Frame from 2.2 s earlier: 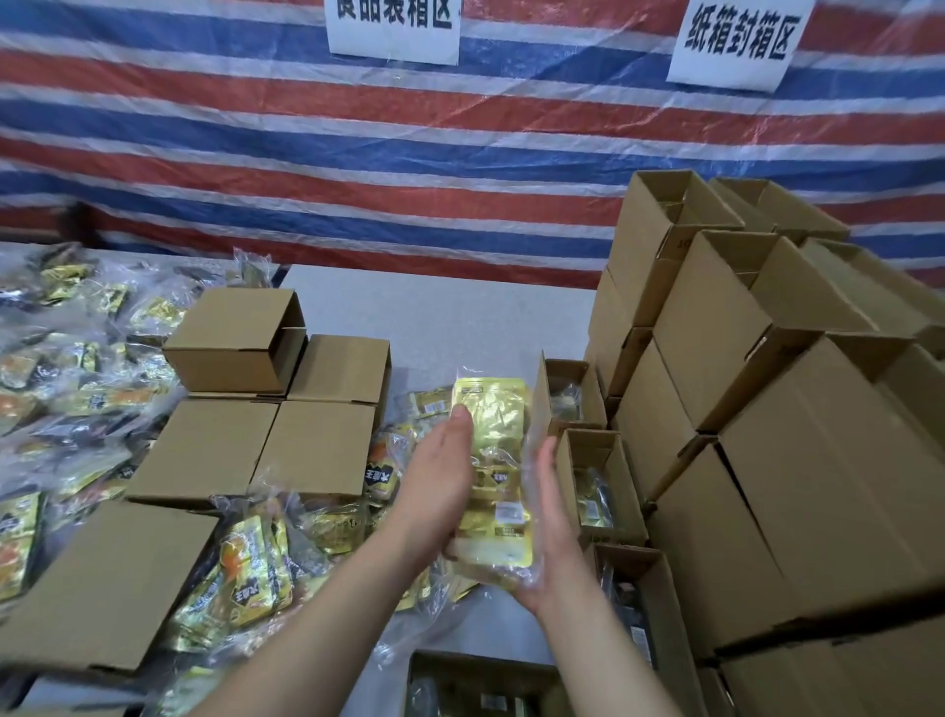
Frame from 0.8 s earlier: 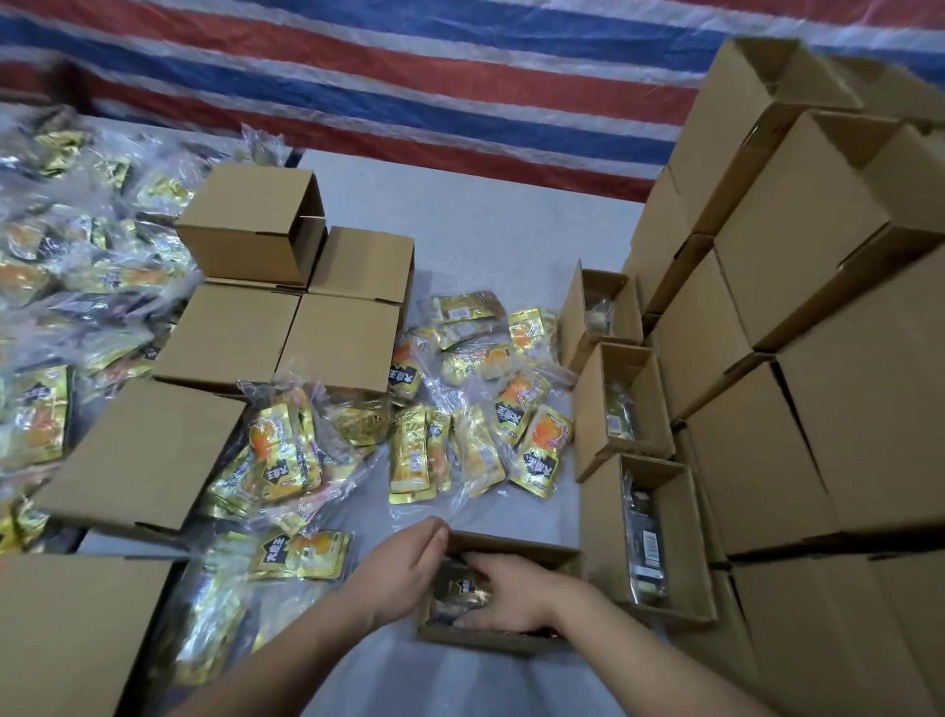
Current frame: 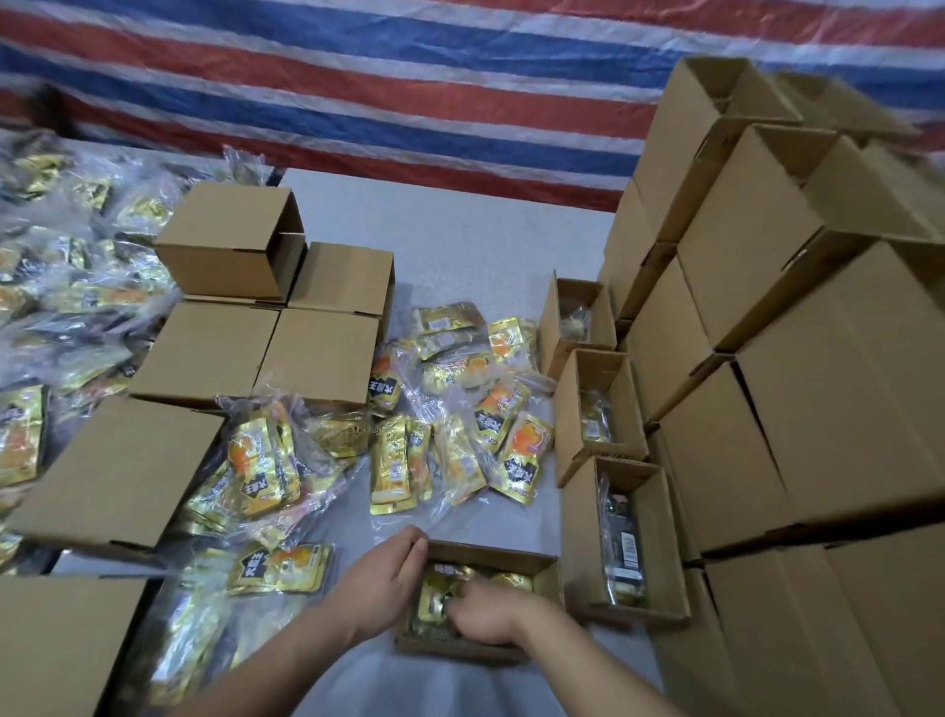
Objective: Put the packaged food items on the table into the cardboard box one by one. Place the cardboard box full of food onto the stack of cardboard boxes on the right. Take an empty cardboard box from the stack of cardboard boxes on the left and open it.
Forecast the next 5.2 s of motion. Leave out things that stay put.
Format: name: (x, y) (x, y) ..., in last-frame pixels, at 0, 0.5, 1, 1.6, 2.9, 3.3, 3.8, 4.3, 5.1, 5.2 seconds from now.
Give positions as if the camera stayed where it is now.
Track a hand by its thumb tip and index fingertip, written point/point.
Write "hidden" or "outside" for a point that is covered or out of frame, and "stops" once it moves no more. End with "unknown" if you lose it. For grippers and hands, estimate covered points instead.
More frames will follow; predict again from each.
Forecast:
clear bag of gold snack packets: (446, 593) (471, 597) (489, 502) (591, 241) (606, 238) stops
small cardboard box: (480, 600) (481, 599) (479, 497) (588, 260) (605, 262) stops
small cardboard box: (232, 241) (232, 241) (232, 241) (232, 241) (232, 241) (232, 241) (232, 241) (232, 241) (236, 211) (277, 202)
left hand: (427, 538)/(427, 559) (425, 530)/(431, 551) (474, 463)/(430, 433) (559, 238)/(558, 243) (601, 236)/(581, 242) (551, 223)/(546, 242) (390, 267)/(400, 287) (315, 297)/(312, 292) (234, 209)/(239, 196) (253, 174)/(266, 167)
right hand: (450, 599)/(456, 606) (486, 556)/(478, 527) (525, 474)/(509, 464) (624, 261)/(633, 237) (634, 252)/(662, 244) (645, 248)/(658, 231) (598, 309)/(588, 298) (448, 346)/(448, 335) (453, 316)/(451, 304) (449, 266)/(458, 245)

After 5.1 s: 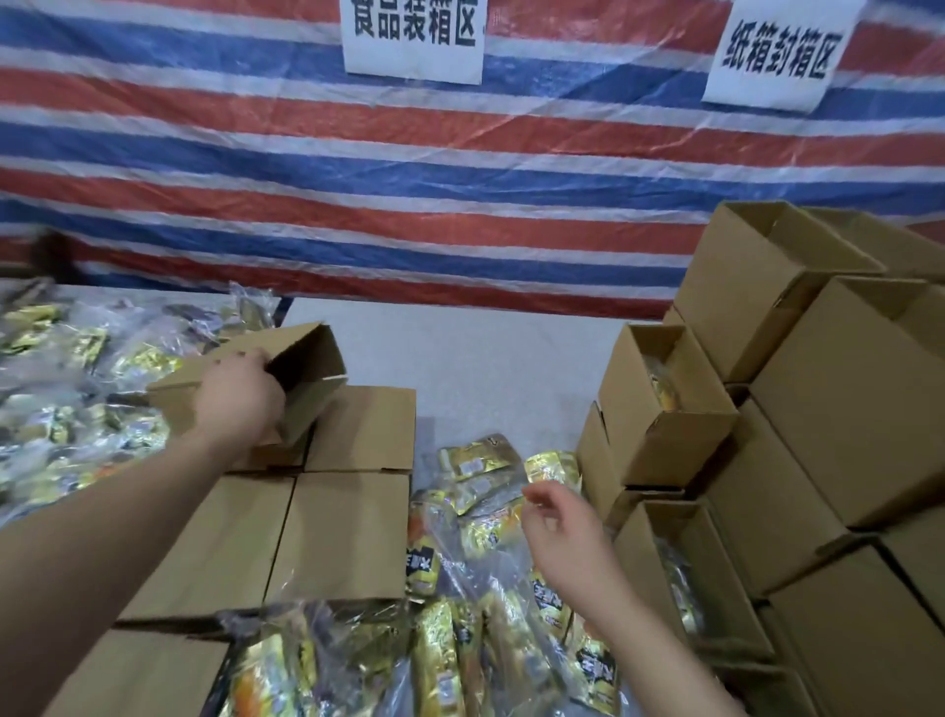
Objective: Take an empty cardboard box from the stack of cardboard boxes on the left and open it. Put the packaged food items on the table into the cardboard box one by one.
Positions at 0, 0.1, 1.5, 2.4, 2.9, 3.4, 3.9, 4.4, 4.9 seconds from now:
small cardboard box: (258, 387) (313, 387) outside stops
clear bag of gold snack packets: (447, 658) (447, 658) (456, 686) (536, 565) (620, 536) outside outside outside outside
left hand: (255, 382)/(259, 364) (284, 353)/(296, 340) (441, 679)/(505, 642) (596, 585)/(556, 532) (643, 516)/(617, 542) outside outside outside outside
right hand: (520, 500)/(514, 483) (515, 446)/(518, 415) outside (635, 628)/(635, 589) (601, 602)/(651, 459) outside outside outside outside

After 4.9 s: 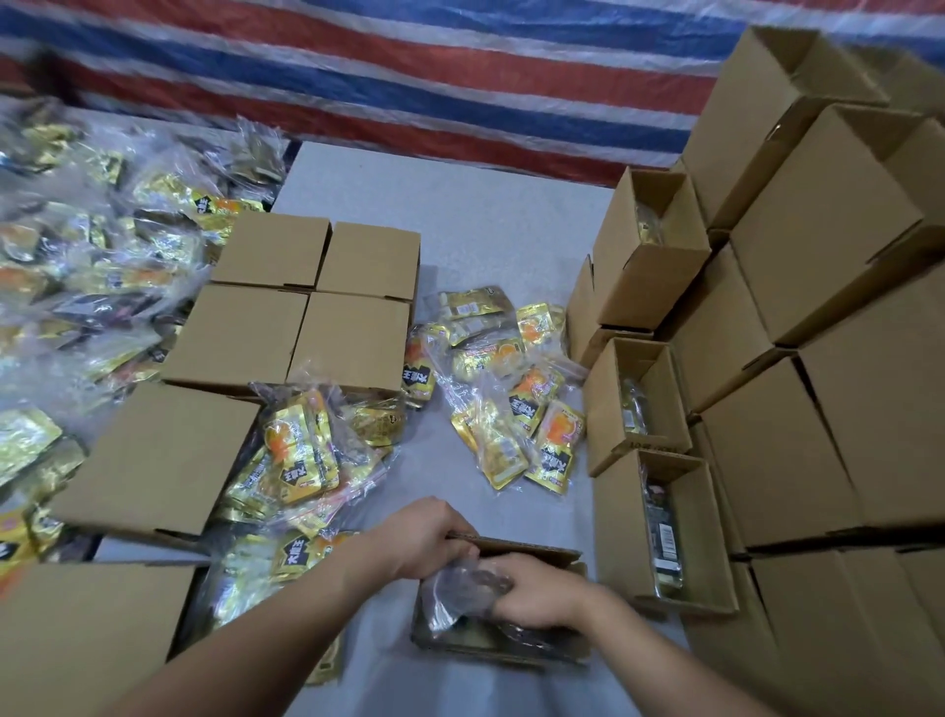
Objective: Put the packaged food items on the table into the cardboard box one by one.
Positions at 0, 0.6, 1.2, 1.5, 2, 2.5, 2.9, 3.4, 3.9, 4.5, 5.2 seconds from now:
small cardboard box: (502, 603) (502, 603) (502, 603) (502, 603) (502, 603) (502, 603) (502, 603) (502, 603) (502, 603) (502, 603) (521, 579)
clear bag of gold snack packets: (470, 603) (463, 601) (473, 595) (486, 592) (510, 593) (510, 593) (510, 593) (510, 593) (510, 593) hidden hidden
clear bag of gold snack packets: (301, 446) (301, 446) (301, 446) (301, 446) (296, 425) (309, 431) (386, 424) (550, 390) (553, 548) (478, 589) (504, 583)
left hand: (471, 545)/(465, 553) (490, 537)/(488, 536) (483, 532)/(472, 537) (485, 529)/(475, 534) (328, 476)/(368, 437) (307, 470)/(357, 448) (389, 388)/(387, 384) (551, 339)/(572, 340) (464, 515)/(456, 508) (457, 528)/(462, 546) (459, 517)/(464, 543)
right hand: (480, 608)/(460, 602) (486, 606)/(477, 567) (503, 610)/(509, 620) (487, 593)/(502, 612) (509, 480)/(492, 485) (504, 476)/(486, 476) (482, 438)/(484, 422) (504, 423)/(586, 331) (562, 592)/(538, 494) (490, 630)/(476, 576) (523, 518)/(518, 502)

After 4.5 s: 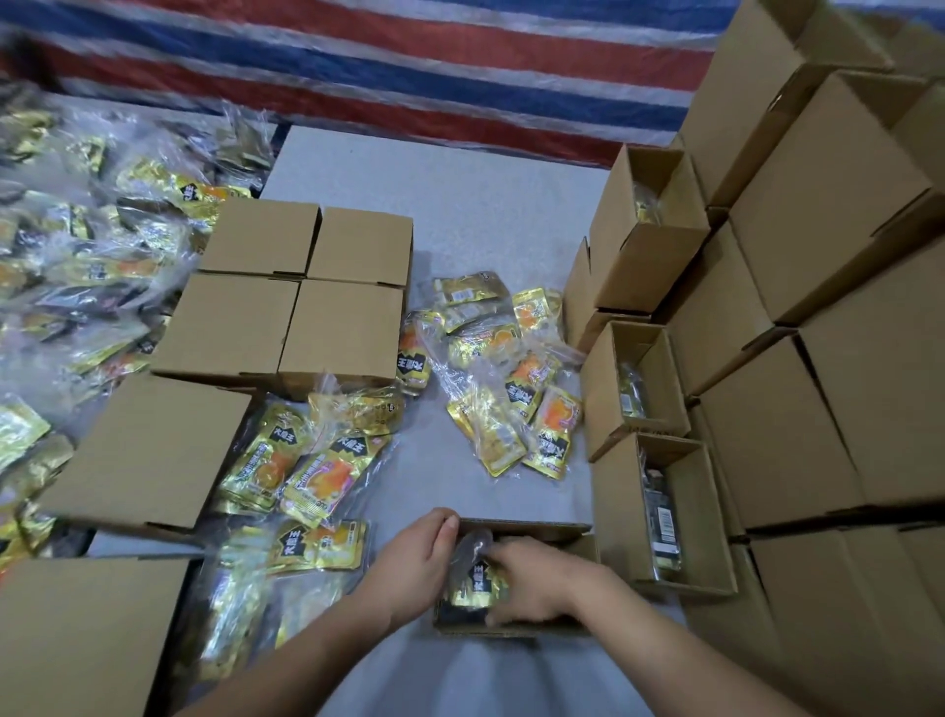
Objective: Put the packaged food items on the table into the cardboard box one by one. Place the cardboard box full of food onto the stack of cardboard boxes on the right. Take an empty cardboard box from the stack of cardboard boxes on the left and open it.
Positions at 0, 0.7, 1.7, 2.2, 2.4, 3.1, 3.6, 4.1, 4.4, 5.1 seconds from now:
small cardboard box: (514, 578) (515, 567) (697, 322) (719, 314) (710, 321) (696, 322) (681, 323) stops
clear bag of gold snack packets: (475, 577) (502, 570) (672, 325) (706, 312) (699, 321) (692, 317) (683, 319) stops
small cardboard box: (343, 334) (343, 334) (343, 334) (343, 334) (343, 334) (343, 334) (343, 334) (343, 334) (343, 334) (363, 302)
left hand: (453, 516)/(459, 534) (456, 504)/(461, 531) (636, 324)/(640, 287) (675, 306)/(674, 285) (670, 315)/(664, 292) (681, 295)/(642, 283) (474, 321)/(480, 339) (340, 415)/(325, 405) (379, 372)/(342, 336) (351, 299)/(365, 288)
right hand: (488, 616)/(473, 563) (520, 504)/(515, 489) (726, 338)/(729, 356) (763, 335)/(779, 296) (761, 341)/(768, 307) (746, 322)/(771, 296) (604, 323)/(596, 331) (530, 367)/(527, 378) (495, 411)/(492, 426) (480, 381)/(479, 400)

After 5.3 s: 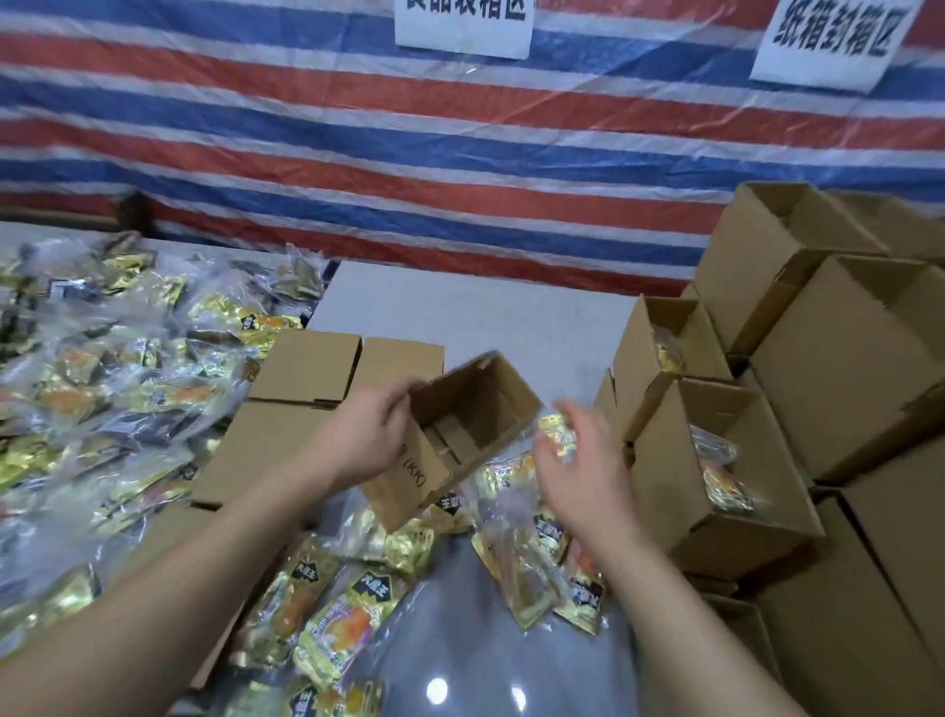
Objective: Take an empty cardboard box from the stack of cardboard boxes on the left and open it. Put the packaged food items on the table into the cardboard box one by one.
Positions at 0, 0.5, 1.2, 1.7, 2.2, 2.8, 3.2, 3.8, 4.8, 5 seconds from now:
small cardboard box: (447, 436) outside outside stops
clear bag of gold snack packets: (387, 541) (387, 541) (413, 542) (421, 515) (553, 529) outside outside outside outside outside
clear bag of gold snack packets: (350, 622) (350, 622) (350, 622) (350, 622) (350, 622) (350, 622) (350, 622) (350, 622) (547, 559) (578, 593)
left hand: (406, 393)/(430, 383) (479, 632)/(499, 638) (414, 570)/(424, 516) (430, 548)/(409, 506) (579, 465)/(568, 477) (465, 686)/(470, 651) (460, 672)/(466, 646) (444, 633)/(442, 604) (566, 570)/(535, 515) (603, 617)/(557, 562)
right hand: (538, 432)/(548, 399) (556, 676)/(562, 675) (559, 659)/(567, 628) (573, 613)/(567, 622) (527, 521)/(516, 469) outside outside outside (555, 521)/(510, 515) (582, 564)/(536, 568)

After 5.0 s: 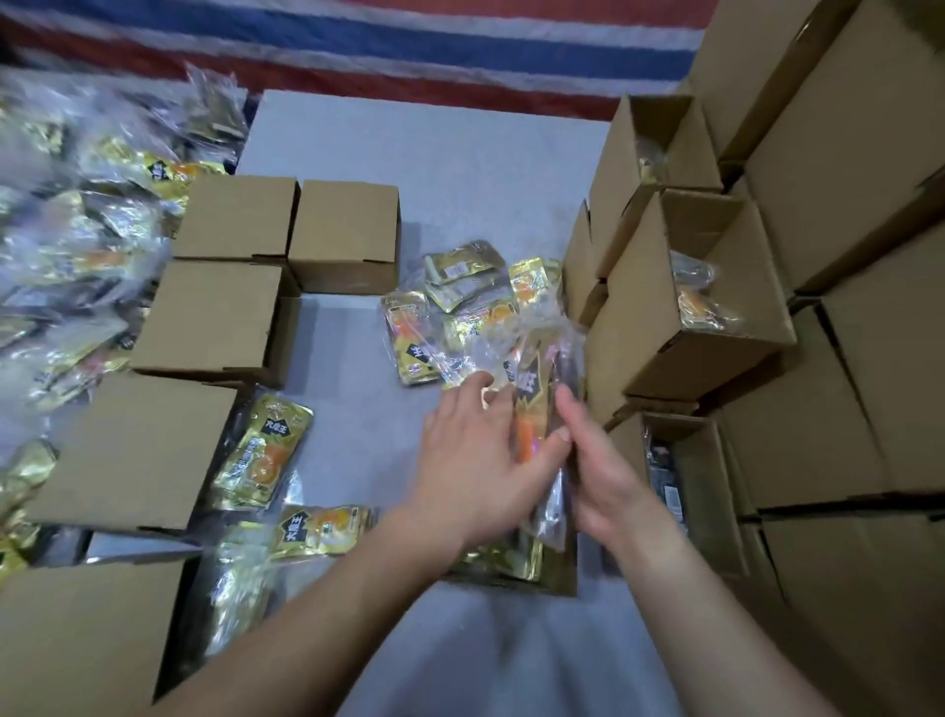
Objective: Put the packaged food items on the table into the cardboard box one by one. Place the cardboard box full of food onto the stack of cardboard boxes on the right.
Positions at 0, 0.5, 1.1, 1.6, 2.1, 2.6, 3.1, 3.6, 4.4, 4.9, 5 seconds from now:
small cardboard box: (509, 559) (504, 550) (498, 541) (497, 536) (495, 532) (474, 539) (733, 487) (775, 486) stops
clear bag of gold snack packets: (537, 414) (465, 538) (466, 542) (466, 535) (480, 538) (483, 547) (753, 535) (796, 506) (786, 501) (769, 494) (769, 494)
left hand: (564, 436)/(521, 394) (448, 511)/(447, 491) (435, 499)/(449, 501) (434, 493)/(446, 491) (431, 490)/(443, 487) (461, 521)/(403, 507) (692, 494)/(657, 405) (752, 472)/(712, 404) (747, 421)/(673, 397) (460, 470)/(466, 475) (395, 478)/(389, 469)
right hand: (544, 390)/(496, 397) (469, 578)/(464, 522) (466, 574)/(449, 517) (478, 542)/(491, 549) (514, 503)/(509, 458) (520, 514)/(511, 493) (800, 502)/(836, 545) (857, 485)/(839, 438) (839, 471)/(846, 430) (626, 455)/(618, 449) (557, 463)/(552, 454)

